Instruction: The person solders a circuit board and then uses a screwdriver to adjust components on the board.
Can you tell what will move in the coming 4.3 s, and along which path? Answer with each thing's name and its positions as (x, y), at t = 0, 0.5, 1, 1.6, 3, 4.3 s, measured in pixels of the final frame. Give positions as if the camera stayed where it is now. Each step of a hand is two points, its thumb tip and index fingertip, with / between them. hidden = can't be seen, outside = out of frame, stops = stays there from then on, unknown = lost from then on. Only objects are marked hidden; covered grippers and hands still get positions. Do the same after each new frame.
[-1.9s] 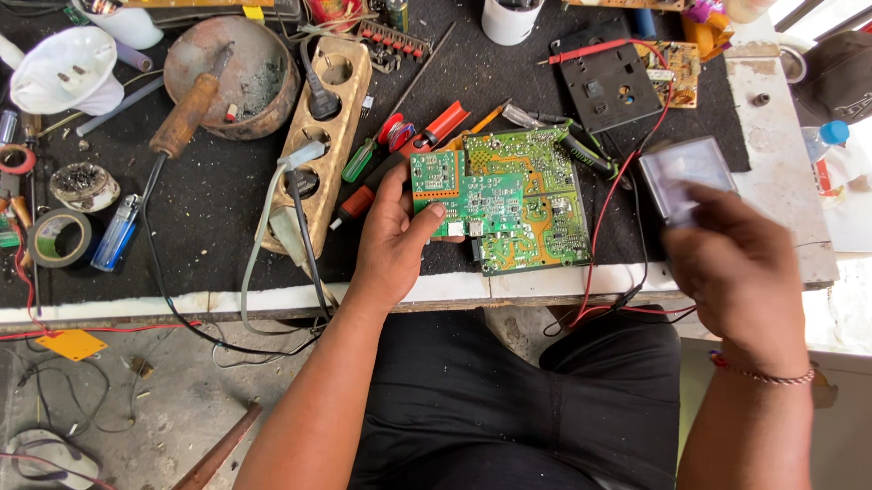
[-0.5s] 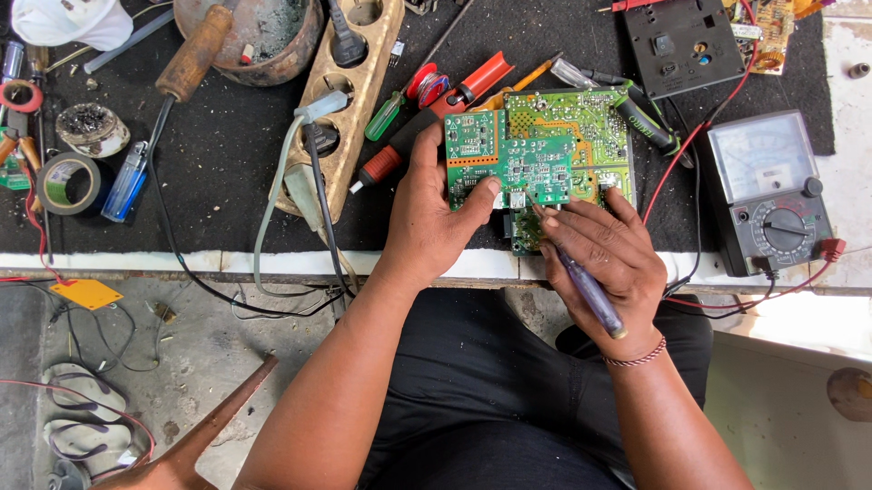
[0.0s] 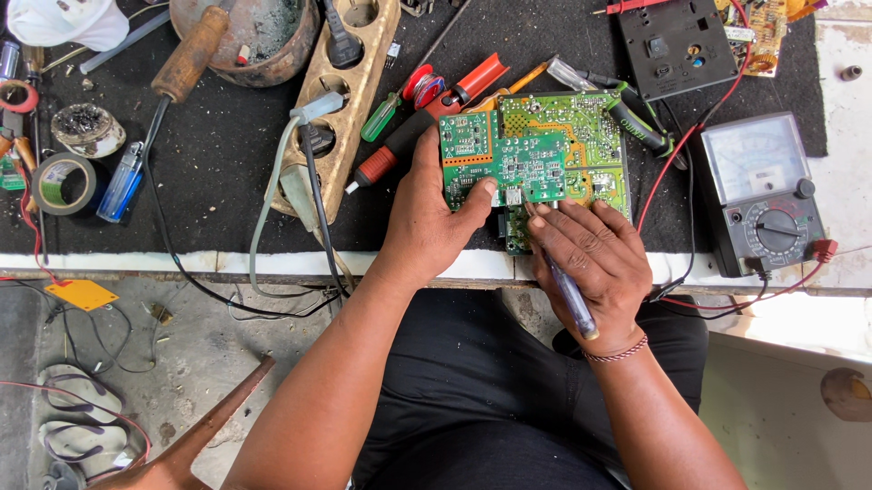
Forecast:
purple-handled screwdriver: (564, 283) (603, 250) (577, 276) (604, 272) (646, 172) (644, 157)
left hand: (486, 182)/(448, 124) (492, 183)/(450, 123) (495, 180)/(453, 124) (497, 183)/(456, 124) (492, 180)/(468, 115) (493, 177)/(472, 114)
right hand: (535, 238)/(528, 227) (552, 223)/(556, 208) (535, 236)/(535, 221) (548, 241)/(554, 219) (582, 171)/(607, 168) (583, 156)/(601, 166)

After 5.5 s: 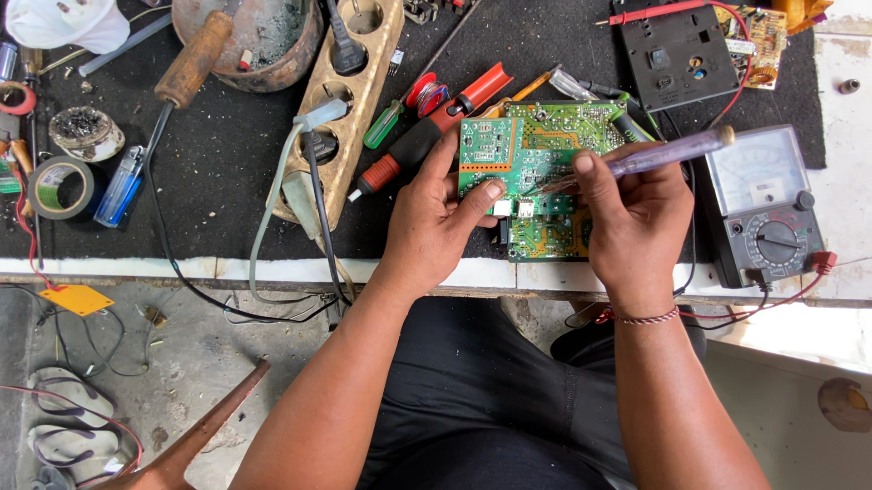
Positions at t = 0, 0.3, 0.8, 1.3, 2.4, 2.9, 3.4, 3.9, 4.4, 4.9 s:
purple-handled screwdriver: (640, 161) (643, 168) (644, 168) (645, 167) (651, 168) (651, 167) (646, 165) (649, 168) (656, 170) (658, 164)
right hand: (582, 156)/(604, 168) (588, 161)/(606, 172) (587, 162)/(608, 173) (586, 162)/(605, 169) (591, 162)/(615, 173) (593, 159)/(612, 172) (587, 162)/(609, 170) (591, 162)/(606, 171) (602, 162)/(619, 170) (605, 156)/(620, 165)

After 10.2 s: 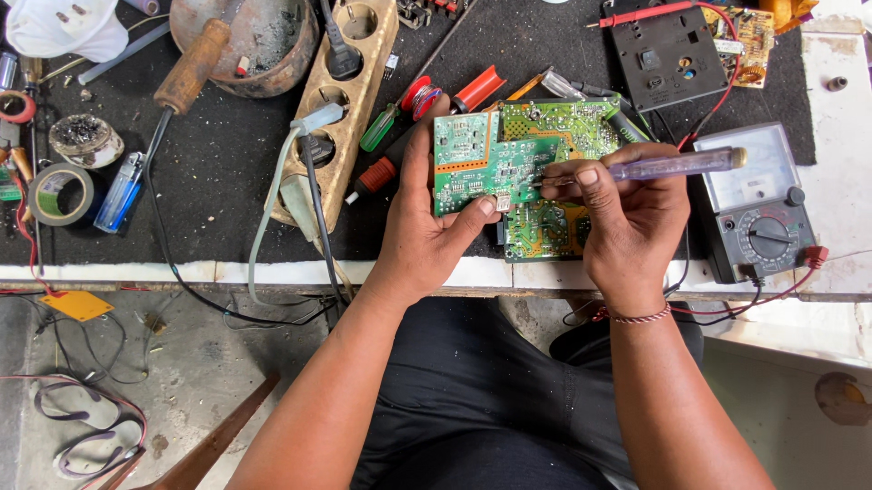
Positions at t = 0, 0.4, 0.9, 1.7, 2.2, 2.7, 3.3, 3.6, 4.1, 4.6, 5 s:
purple-handled screwdriver: (644, 169) (644, 170) (635, 172) (636, 169) (639, 171) (636, 170) (632, 164) (633, 166) (634, 164) (629, 151) (644, 153)
left hand: (489, 196)/(432, 99) (489, 198)/(434, 97) (491, 197)/(444, 101) stops
right hand: (588, 162)/(610, 163) (594, 162)/(606, 161) (585, 159)/(594, 165) (584, 158)/(593, 164) (592, 159)/(602, 165) (588, 159)/(597, 164) (584, 158)/(594, 160) (586, 157)/(594, 159) (582, 156)/(592, 159) (575, 148)/(585, 148) (600, 147)/(606, 145)

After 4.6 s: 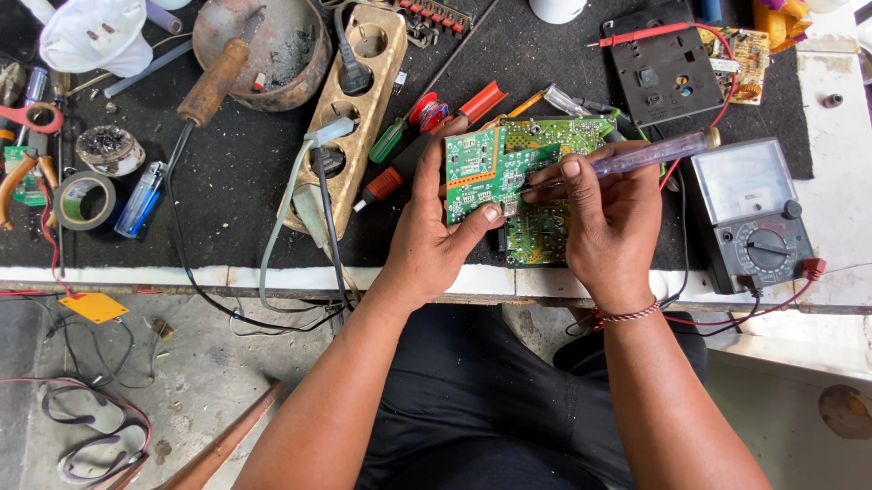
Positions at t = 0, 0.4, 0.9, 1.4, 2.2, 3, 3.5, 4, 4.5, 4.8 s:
small green circuit board: (500, 173) (497, 171) (495, 168) (504, 186) (507, 176) (527, 197) (519, 198) (523, 176) (534, 191) (530, 185)
purple-handled screwdriver: (625, 162) (640, 164) (617, 237) (666, 247) (635, 192) (640, 227) (655, 227) (650, 240) (659, 201) (737, 199)
left hand: (494, 203)/(453, 115) (494, 199)/(451, 112) (486, 200)/(449, 115) (482, 203)/(462, 139) (479, 187)/(481, 131) (501, 172)/(503, 134) (507, 224)/(476, 146) (521, 222)/(459, 135) (516, 221)/(485, 186) (515, 221)/(489, 181)
right hand: (573, 159)/(583, 159) (598, 158)/(604, 156) (581, 219)/(591, 202) (632, 234)/(633, 203) (607, 190)/(621, 176) (577, 221)/(608, 214) (606, 214)/(614, 200) (578, 233)/(611, 207) (591, 206)/(617, 175) (683, 174)/(695, 144)

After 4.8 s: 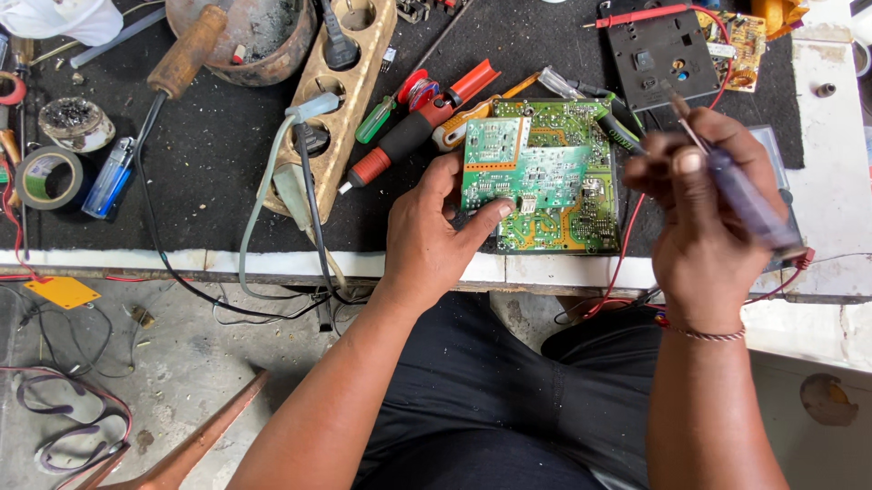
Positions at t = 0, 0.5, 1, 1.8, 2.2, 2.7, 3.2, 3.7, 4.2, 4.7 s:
purple-handled screwdriver: (733, 184) (668, 153) (654, 144) (629, 118) (621, 112) (613, 110) (634, 109) (629, 119) (636, 118) (639, 121)
left hand: (507, 206)/(480, 165) (511, 209)/(491, 187) (510, 208)/(492, 179) stops
right hand: (679, 157)/(692, 127) (603, 169)/(606, 170) (585, 160)/(597, 161) (559, 155)/(581, 155) (556, 157)/(573, 154) (554, 157)/(572, 155) (566, 146)/(579, 155) (561, 152)/(579, 156) (566, 145)/(583, 153) (569, 143)/(584, 154)

